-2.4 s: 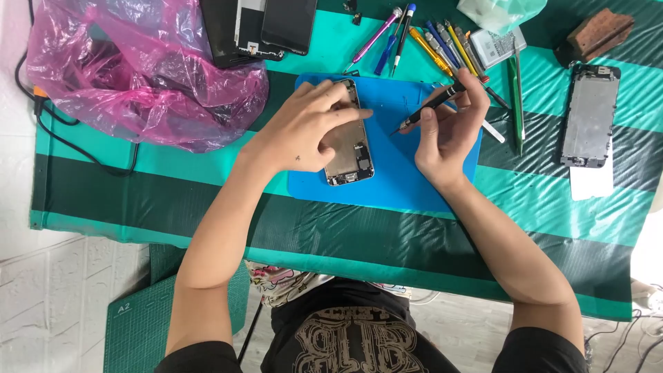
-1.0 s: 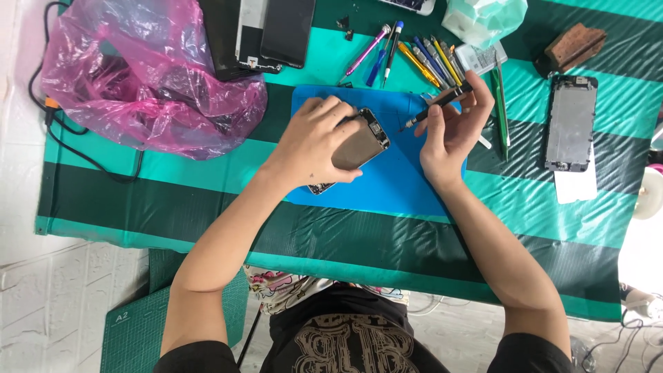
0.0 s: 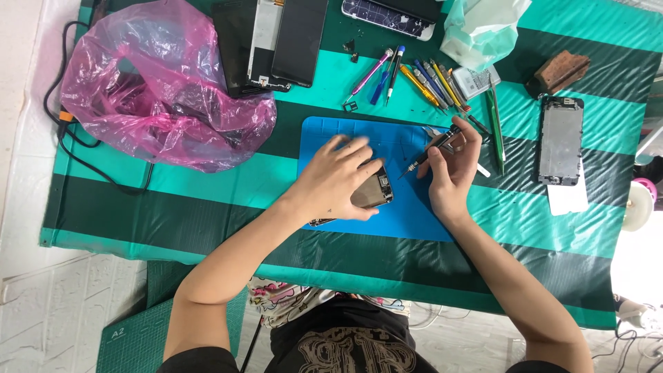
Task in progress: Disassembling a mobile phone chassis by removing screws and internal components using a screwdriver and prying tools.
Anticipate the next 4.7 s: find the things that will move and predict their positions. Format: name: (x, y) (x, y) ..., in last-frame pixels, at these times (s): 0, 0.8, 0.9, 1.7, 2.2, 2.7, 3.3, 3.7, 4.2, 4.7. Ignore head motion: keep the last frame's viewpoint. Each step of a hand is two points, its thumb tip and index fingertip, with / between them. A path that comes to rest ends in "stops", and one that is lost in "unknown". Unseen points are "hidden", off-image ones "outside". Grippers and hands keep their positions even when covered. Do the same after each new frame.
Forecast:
open phone chassis: (348, 193) (346, 169) (345, 165) (353, 159) (354, 159) (360, 162) (365, 164) stops
black precision screwdriver: (433, 150) (438, 131) (438, 129) (420, 147) (422, 147) (419, 146) (414, 145) (411, 146) (404, 148) (401, 151)
left hand: (375, 213)/(380, 165) (367, 190)/(377, 148) (367, 186)/(379, 145) (378, 179)/(374, 170) (375, 178)/(380, 155) (380, 183)/(389, 144) (383, 188)/(384, 157) stops
right hand: (435, 149)/(456, 120) (441, 130)/(465, 103) (443, 127)/(466, 101) (416, 154)/(433, 128) (418, 153)/(441, 130) (412, 152)/(440, 131) (410, 150)/(428, 129) (405, 149)/(425, 127) (395, 153)/(409, 134) (394, 152)/(402, 139)

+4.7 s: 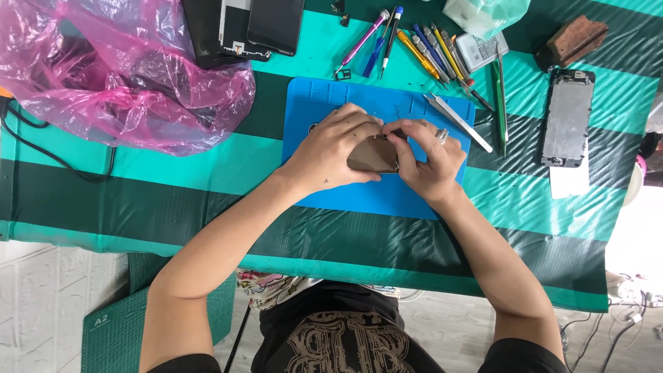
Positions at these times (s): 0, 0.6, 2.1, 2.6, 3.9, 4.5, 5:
black precision screwdriver: (399, 133) (402, 129) (408, 123) stops
left hand: (380, 173)/(379, 136) (370, 159)/(367, 138) (374, 139)/(366, 138) stops
right hand: (391, 133)/(401, 120) (401, 132)/(409, 113) (392, 128)/(415, 104) stops

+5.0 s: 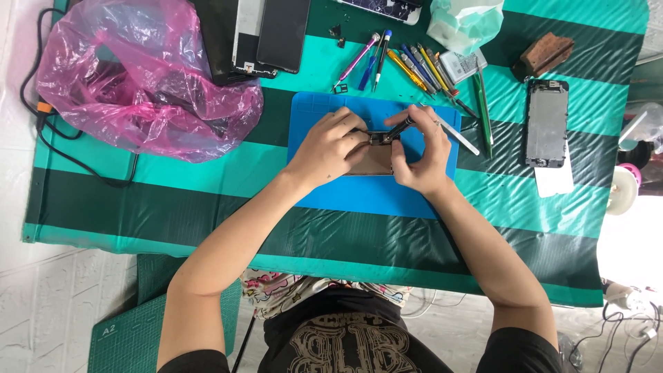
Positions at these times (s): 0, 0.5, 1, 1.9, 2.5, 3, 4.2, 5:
black precision screwdriver: (400, 127) (407, 124) (427, 110) (417, 114) (415, 114) (415, 115) (430, 118) (423, 115)
left hand: (370, 142)/(364, 143) (369, 141)/(364, 142) (369, 144)/(364, 142) (348, 110)/(346, 114) (334, 106)/(335, 103) (331, 105)/(336, 101) (374, 144)/(369, 141) (369, 141)/(366, 143)
right hand: (393, 135)/(406, 107) (396, 130)/(423, 103) (417, 111)/(461, 89) (417, 112)/(450, 99) (412, 114)/(443, 104) (411, 115)/(443, 103) (427, 110)/(451, 89) (415, 111)/(439, 93)

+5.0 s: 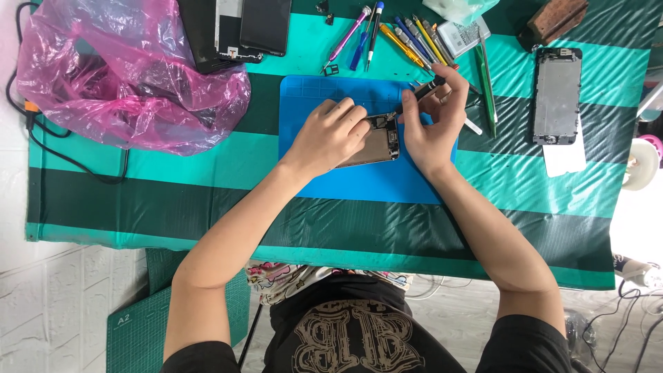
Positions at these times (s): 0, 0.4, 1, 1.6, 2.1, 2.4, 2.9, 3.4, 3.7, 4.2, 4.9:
black precision screwdriver: (416, 95) (414, 97) (411, 96) (420, 96) (426, 96) (428, 96) (428, 95) (433, 94) (436, 94) (435, 94) (430, 95)
left hand: (362, 126)/(358, 128) (364, 128)/(360, 126) (371, 132)/(368, 120) (370, 126)/(363, 127) (374, 128)/(369, 127) (375, 131)/(369, 130) (374, 131)/(370, 133) (369, 131)/(381, 128) (374, 136)/(388, 128) (382, 134)/(390, 124) (367, 122)/(377, 113)
right hand: (408, 91)/(432, 71) (402, 90)/(425, 71) (402, 91)/(424, 72) (414, 86)/(437, 70) (423, 83)/(447, 66) (423, 82)/(447, 67) (425, 81)/(448, 67) (432, 80)/(455, 64) (434, 79)/(458, 67) (433, 80)/(457, 66) (427, 82)/(449, 66)

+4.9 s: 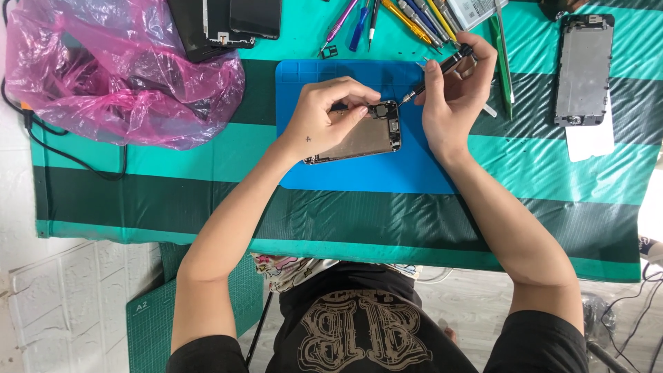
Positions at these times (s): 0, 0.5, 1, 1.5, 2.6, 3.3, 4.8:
open phone chassis: (350, 133) (348, 133) (350, 129) (345, 127) (349, 128) (348, 130) (457, 137)
black precision screwdriver: (436, 76) (428, 78) (418, 85) (388, 108) (386, 117) (416, 99) hidden
left hand: (367, 108)/(377, 97) (368, 109)/(376, 96) (367, 103)/(370, 93) (357, 97)/(366, 95) (362, 105)/(367, 110) (372, 143)/(367, 114) (445, 114)/(447, 93)
right hand: (433, 60)/(457, 41) (429, 61)/(447, 35) (395, 90)/(396, 92) (373, 109)/(380, 107) (380, 112)/(375, 115) (400, 101)/(403, 89) (483, 179)/(434, 117)

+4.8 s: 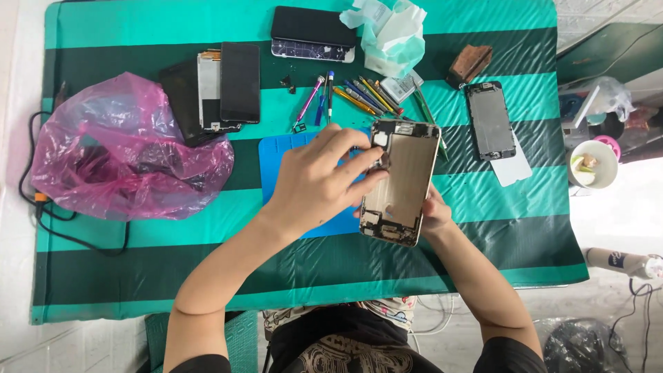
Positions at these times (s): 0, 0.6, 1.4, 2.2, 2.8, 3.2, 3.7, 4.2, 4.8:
open phone chassis: (400, 182) (400, 200) (412, 212) (410, 206) (390, 189) (358, 198) (346, 211) stops
small metal phone component: hidden (377, 168) (382, 175) (383, 181) (368, 151) (358, 158) (347, 174) (348, 177) (340, 166)
left hand: (384, 167)/(380, 153) (366, 168)/(374, 160) (372, 175)/(380, 169) (377, 175)/(382, 180) (365, 149)/(373, 145) (351, 158)/(359, 156) (342, 173)/(347, 148) (344, 175)/(350, 152) (336, 164)/(338, 144)
right hand: (429, 212)/(385, 170) (421, 202)/(372, 188) (408, 180)/(384, 161) (398, 213)/(372, 165) (377, 198)/(374, 164) (364, 192)/(376, 145) (354, 184)/(348, 169) (353, 177)/(352, 178) (356, 177)/(355, 178)

